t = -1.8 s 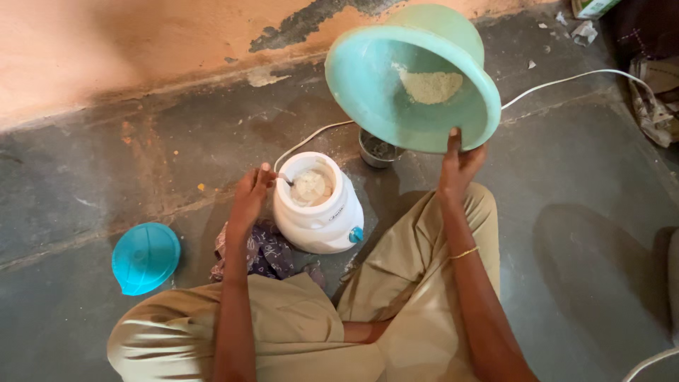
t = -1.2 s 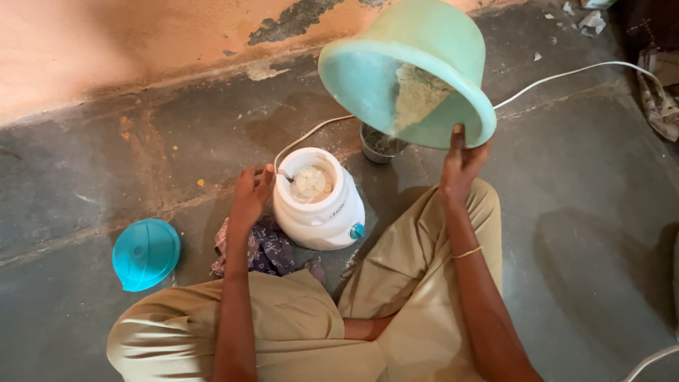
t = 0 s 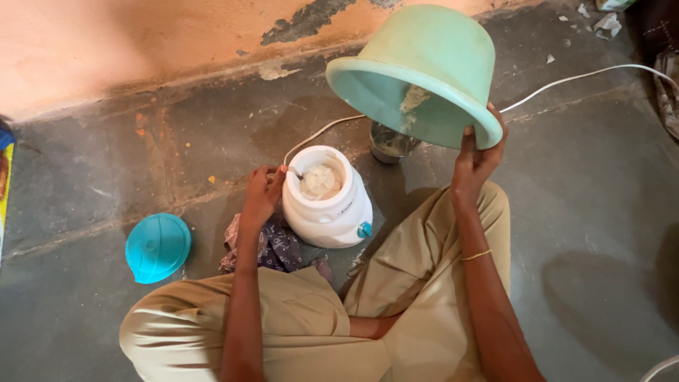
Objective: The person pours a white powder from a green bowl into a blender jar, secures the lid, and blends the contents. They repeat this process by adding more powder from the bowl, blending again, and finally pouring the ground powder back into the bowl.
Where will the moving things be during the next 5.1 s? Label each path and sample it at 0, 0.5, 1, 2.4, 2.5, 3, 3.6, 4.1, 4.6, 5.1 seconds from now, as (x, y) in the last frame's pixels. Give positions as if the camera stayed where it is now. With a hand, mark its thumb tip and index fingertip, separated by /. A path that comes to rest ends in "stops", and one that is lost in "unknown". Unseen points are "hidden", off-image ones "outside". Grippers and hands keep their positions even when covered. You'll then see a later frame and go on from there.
green plastic bowl: (419, 74) (428, 74) (418, 79) (443, 62) (446, 54) (260, 83) (192, 129) (182, 124) (188, 132) (188, 132)
steel blender jar: (392, 143) (392, 143) (392, 143) (392, 143) (392, 143) (392, 143) (392, 143) (401, 130) (399, 139) (384, 141)
left hand: (282, 169)/(277, 169) (283, 169)/(276, 171) (282, 170)/(274, 171) (285, 164)/(278, 163) (283, 161)/(281, 161) (265, 154)/(258, 142) (221, 175)/(207, 178) (223, 163)/(234, 168) (267, 159)/(279, 168) (271, 159)/(278, 171)
right hand: (469, 125)/(488, 108) (475, 127)/(494, 111) (475, 131)/(492, 111) (479, 124)/(501, 108) (478, 120)/(507, 105) (330, 107)/(328, 107) (393, 161)/(418, 130) (389, 156)/(406, 137) (393, 160)/(404, 154) (389, 163)/(398, 157)

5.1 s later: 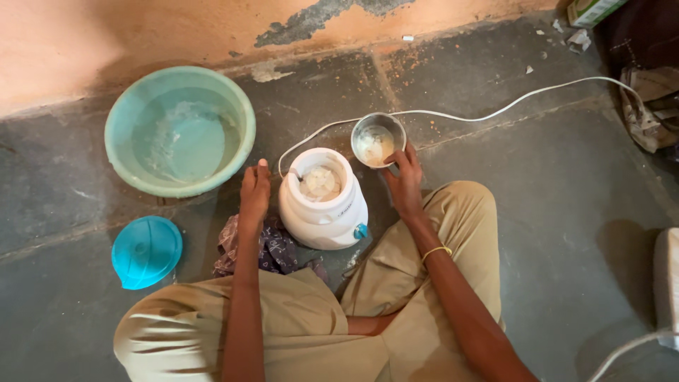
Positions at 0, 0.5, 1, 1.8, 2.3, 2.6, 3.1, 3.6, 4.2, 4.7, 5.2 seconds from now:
green plastic bowl: (179, 132) (179, 132) (179, 132) (179, 132) (179, 132) (179, 132) (179, 132) (179, 132) (175, 134) (190, 110) (154, 127)
steel blender jar: (378, 141) (379, 137) (343, 123) (314, 121) (316, 120) (312, 125) (316, 127) (333, 126) (386, 149) (392, 141) (388, 135)
left hand: (262, 162)/(269, 174) (265, 156)/(270, 159) (290, 158)/(266, 103) (324, 160)/(267, 86) (271, 141)/(280, 94) (266, 138)/(272, 89) (276, 141)/(278, 89) (262, 125)/(235, 100) (179, 184)/(167, 182) (139, 180)/(120, 177) (156, 188)/(147, 194)
right hand: (381, 166)/(390, 160) (381, 163)/(391, 158) (358, 157)/(367, 149) (354, 148)/(351, 96) (354, 153)/(349, 107) (348, 152)/(342, 118) (347, 153)/(344, 123) (363, 145)/(366, 101) (399, 162)/(401, 144) (403, 156)/(403, 142) (406, 143)/(404, 127)

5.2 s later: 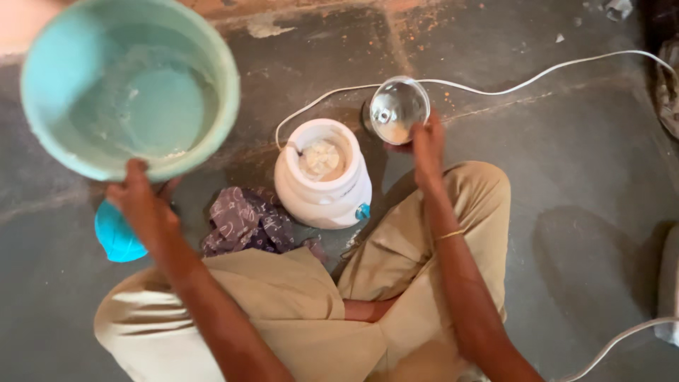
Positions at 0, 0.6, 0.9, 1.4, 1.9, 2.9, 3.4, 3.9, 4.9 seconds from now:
green plastic bowl: (129, 87) (215, 102) (214, 103) (198, 112) stops
steel blender jar: (398, 110) (322, 118) (321, 122) (281, 142) (280, 133) (287, 141) (280, 141) (268, 148) (291, 155)
left hand: (135, 158)/(126, 163) (183, 151)/(179, 155) (177, 136)/(135, 147) (274, 113)/(312, 110) (318, 135)/(308, 106) (280, 121)/(289, 99) (275, 110)/(299, 101) (266, 112)/(300, 92) (181, 128)/(116, 142)
right hand: (417, 121)/(415, 101) (339, 86)/(312, 53) (350, 98)/(329, 65) (280, 200)/(251, 79) (246, 140)/(261, 86) (251, 157)/(252, 67) (259, 152)/(246, 67) (266, 186)/(217, 106) (319, 211)/(381, 110)

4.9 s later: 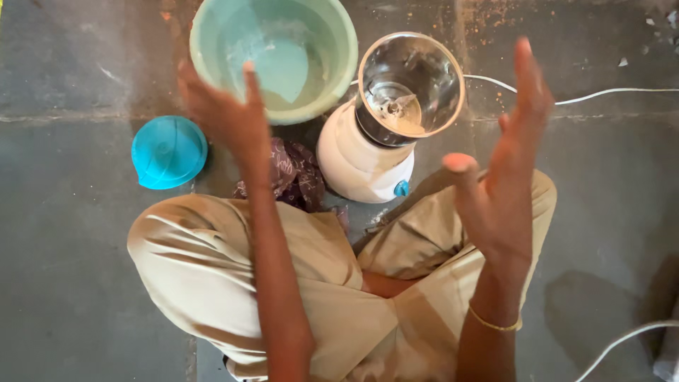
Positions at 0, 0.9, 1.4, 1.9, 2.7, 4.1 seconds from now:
green plastic bowl: (274, 51) (274, 51) (263, 64) (278, 61) stops
steel blender jar: (407, 90) (407, 90) (407, 90) (407, 90) hidden (447, 75)
blue plastic lid: (169, 152) (169, 152) (169, 152) (170, 149) (669, 62) hidden
left hand: (249, 70)/(185, 69) (232, 77)/(186, 84) (187, 87)/(162, 97) (206, 139)/(130, 121) (449, 147)/(427, 17) (349, 56)/(303, 15)
right hand: (422, 157)/(519, 66) (405, 145)/(444, 106) (485, 146)/(507, 110) (501, 142)/(517, 115) (473, 146)/(459, 140) (381, 137)/(464, 62)

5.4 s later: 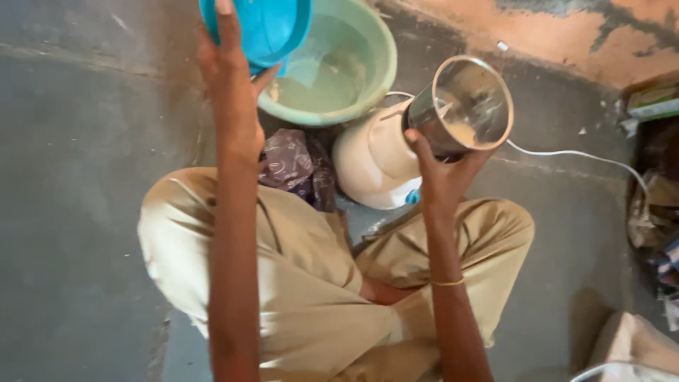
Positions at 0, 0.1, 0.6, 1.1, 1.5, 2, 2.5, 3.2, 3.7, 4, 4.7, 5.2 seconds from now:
green plastic bowl: (324, 58) (324, 58) (324, 58) (324, 58) (324, 58) (324, 58) (324, 58) (324, 58) (324, 58) (324, 58) (338, 75) (302, 58)
steel blender jar: (463, 108) (472, 126) (420, 12) (348, 23) (395, 37) (480, 162) (484, 132) (479, 119) (509, 131) stops
blue plastic lid: (258, 21) (268, 26) (245, 15) (221, 21) (229, 25) (254, 31) (270, 34) (273, 45) (284, 42) (398, 41) (498, 123) (506, 127)
left hand: (232, 29)/(232, 22) (231, 25)/(232, 16) (212, 27)/(208, 15) (182, 23)/(183, 17) (191, 27)/(195, 20) (217, 37)/(212, 30) (236, 39)/(220, 32) (240, 38)/(228, 27) (254, 31)/(251, 41) (342, 34)/(338, 38) (313, 70)/(264, 52) (263, 101)/(257, 77)
right hand: (411, 151)/(494, 131) (418, 144)/(497, 115) (418, 56)/outside (380, 27)/(331, 12) (374, 87)/outside (421, 184)/(508, 150) (434, 176)/(486, 120) (416, 157)/(501, 123) (520, 190)/(534, 178) (520, 186)/(531, 173) (475, 192)/(537, 154) (470, 193)/(511, 168)

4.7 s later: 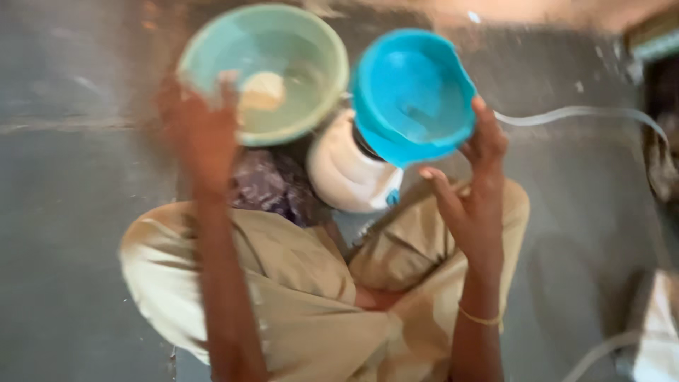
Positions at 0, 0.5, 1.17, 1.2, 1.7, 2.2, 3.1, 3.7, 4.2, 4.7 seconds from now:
green plastic bowl: (263, 74) (225, 61) (224, 5) (225, 4) (171, 5) (219, 16) (224, 4) (322, 22) (313, 25) (313, 31)
blue plastic lid: (414, 98) (397, 104) (466, 118) (461, 118) (454, 120) (456, 115) (443, 133) (414, 144) (408, 136) (418, 136)
left hand: (229, 76)/(175, 68) (198, 117)/(187, 93) (219, 70)/(121, 62) (224, 69)/(124, 63) (173, 77)/(92, 73) (191, 89)/(105, 66) (217, 44)/(97, 43) (312, 51)/(241, 25) (303, 52)/(223, 30) (303, 52)/(208, 18)
right hand: (418, 173)/(471, 121) (410, 177)/(441, 144) (455, 150)/(477, 136) (452, 151)/(474, 137) (446, 152)/(467, 139) (450, 150)/(472, 138) (439, 158)/(458, 144) (399, 168)/(420, 152) (388, 169)/(408, 152) (430, 148)/(453, 133)

